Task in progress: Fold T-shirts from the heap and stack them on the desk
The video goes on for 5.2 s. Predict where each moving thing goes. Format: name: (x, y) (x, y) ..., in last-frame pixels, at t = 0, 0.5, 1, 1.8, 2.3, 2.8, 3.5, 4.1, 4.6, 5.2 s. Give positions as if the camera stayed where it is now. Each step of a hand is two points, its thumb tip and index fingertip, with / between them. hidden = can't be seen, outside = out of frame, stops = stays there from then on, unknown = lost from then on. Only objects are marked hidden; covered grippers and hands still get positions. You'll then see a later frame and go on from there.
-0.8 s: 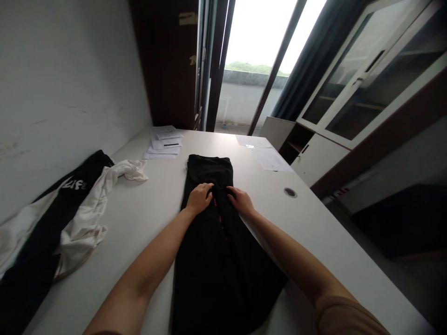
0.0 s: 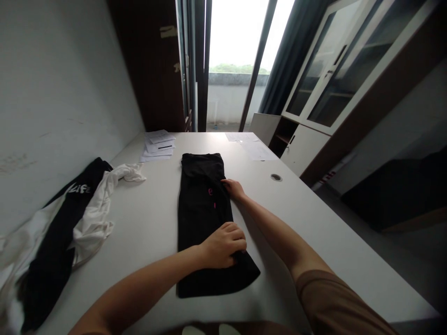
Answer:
black T-shirt: (208, 220) (208, 218) (208, 216) (208, 221) (205, 218) (206, 250) (202, 212) (202, 204) (204, 203) (206, 205)
left hand: (236, 256)/(241, 253) (231, 296)/(227, 282) (233, 306)/(239, 283) (178, 245)/(195, 230) (188, 264)/(208, 254) (184, 310)/(170, 323) (185, 175)/(196, 181) (184, 165)/(193, 169) (188, 178)/(184, 171) (204, 208)/(203, 195)
right hand: (225, 184)/(221, 181) (228, 183)/(224, 181) (229, 185)/(225, 183) (239, 271)/(221, 254) (237, 253)/(229, 242) (256, 304)/(262, 307) (215, 176)/(213, 177) (213, 167)/(212, 169) (219, 171)/(221, 168) (211, 184)/(213, 176)

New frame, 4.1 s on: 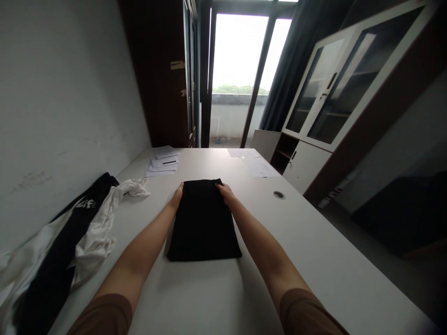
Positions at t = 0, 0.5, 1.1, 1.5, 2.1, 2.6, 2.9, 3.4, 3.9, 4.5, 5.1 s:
black T-shirt: (203, 221) (205, 220) (207, 222) (204, 215) (204, 218) (200, 218) (201, 218) (236, 209) (280, 202) (288, 204) (288, 204)
left hand: (187, 181)/(195, 185) (190, 194)/(187, 187) (205, 226)/(204, 212) (218, 256)/(227, 240) (225, 273)/(236, 254) (225, 270)/(233, 250) (224, 268)/(236, 255) (221, 260)/(232, 250) (217, 245)/(222, 235) (212, 244)/(217, 234) (116, 222)/(109, 218)
right hand: (215, 184)/(214, 185) (221, 187)/(223, 184) (212, 200)/(215, 192) (218, 199)/(220, 194) (225, 198)/(227, 197) (213, 212)/(209, 197) (219, 208)/(213, 197) (252, 194)/(245, 187) (291, 190)/(289, 183) (255, 207)/(253, 201) (261, 211)/(260, 207)

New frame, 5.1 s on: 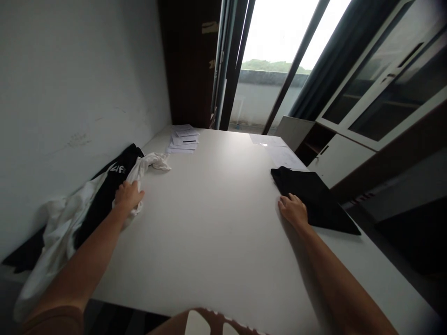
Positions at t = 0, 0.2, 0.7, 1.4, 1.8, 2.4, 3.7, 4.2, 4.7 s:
white T-shirt: (135, 184) (137, 187) (196, 219) (222, 234) (219, 235) (214, 236) (214, 237) (215, 234) (214, 217)
left hand: (143, 190)/(137, 185) (141, 197)/(144, 192) (224, 234)/(232, 237) (226, 219)/(227, 218) (219, 225)/(216, 229) (201, 194)/(202, 189) (196, 184)/(196, 183) (186, 178)/(186, 180) (169, 176)/(166, 174)
right hand: (281, 201)/(280, 197) (280, 196)/(278, 194) (218, 191)/(217, 183) (237, 177)/(236, 175) (223, 184)/(229, 182) (220, 180)/(219, 183) (204, 193)/(207, 181) (220, 181)/(221, 187) (239, 177)/(237, 178)

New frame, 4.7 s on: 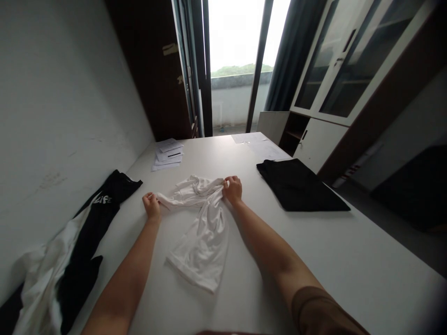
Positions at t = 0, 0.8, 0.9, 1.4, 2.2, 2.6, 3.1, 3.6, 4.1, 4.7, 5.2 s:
white T-shirt: (205, 227) (205, 228) (205, 228) (203, 227) (198, 220) (197, 214) (201, 221) (202, 224) (198, 201) (204, 202) (216, 219)
left hand: (156, 195)/(153, 194) (195, 212)/(199, 210) (194, 212)/(197, 211) (190, 209)/(195, 200) (183, 205)/(188, 205) (185, 206)/(191, 201) (211, 230)/(222, 224) (218, 232)/(223, 217) (182, 200)/(181, 208) (213, 222)/(213, 220) (233, 240)/(237, 246)
right hand: (226, 181)/(225, 182) (213, 191)/(216, 182) (217, 188)/(222, 180) (213, 193)/(212, 187) (216, 187)/(215, 185) (214, 188)/(217, 179) (215, 190)/(215, 183) (224, 187)/(217, 181) (247, 180)/(245, 173) (241, 179)/(241, 173) (242, 181)/(237, 174)

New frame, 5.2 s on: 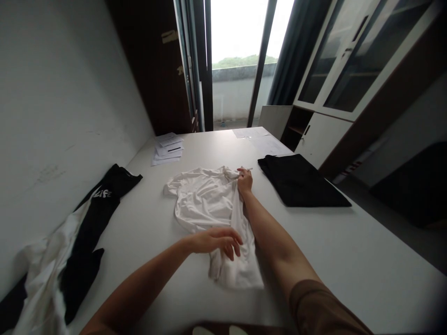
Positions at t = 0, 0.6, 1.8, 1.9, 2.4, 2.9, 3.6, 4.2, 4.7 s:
white T-shirt: (217, 214) (218, 219) (202, 211) (199, 209) (195, 206) (196, 206) (204, 208) (206, 211) (205, 215)
left hand: (234, 235)/(237, 240) (216, 255)/(205, 257) (188, 195)/(184, 187) (184, 192)/(180, 185) (222, 229)/(230, 219) (219, 234)/(223, 222) (226, 244)/(231, 243) (182, 266)/(184, 258) (160, 284)/(152, 287)
right hand: (243, 176)/(238, 169) (247, 176)/(244, 170) (217, 189)/(214, 182) (215, 191)/(212, 185) (227, 181)/(227, 183) (230, 182)/(230, 181) (229, 183)/(228, 177) (226, 182)/(228, 175) (228, 185)/(229, 178)

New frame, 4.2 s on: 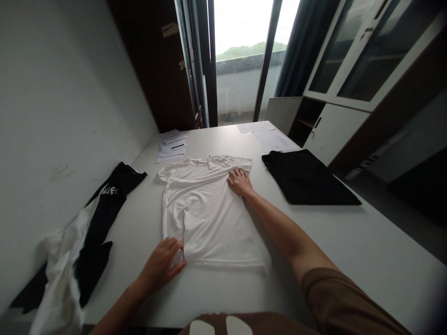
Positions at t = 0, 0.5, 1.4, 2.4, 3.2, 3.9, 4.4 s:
white T-shirt: (207, 207) (206, 212) (206, 218) (208, 225) (207, 222) (206, 213) (211, 212)
left hand: (183, 260)/(185, 253) (162, 276)/(155, 279) (269, 304)/(265, 296) (175, 182)/(173, 177) (185, 175)/(184, 169) (188, 169)/(185, 164) (193, 167)/(194, 162)
right hand: (228, 179)/(230, 172) (230, 182)/(231, 175) (236, 182)/(236, 179) (236, 174)/(238, 168) (237, 168)/(236, 168) (226, 165)/(226, 160) (227, 165)/(226, 161)

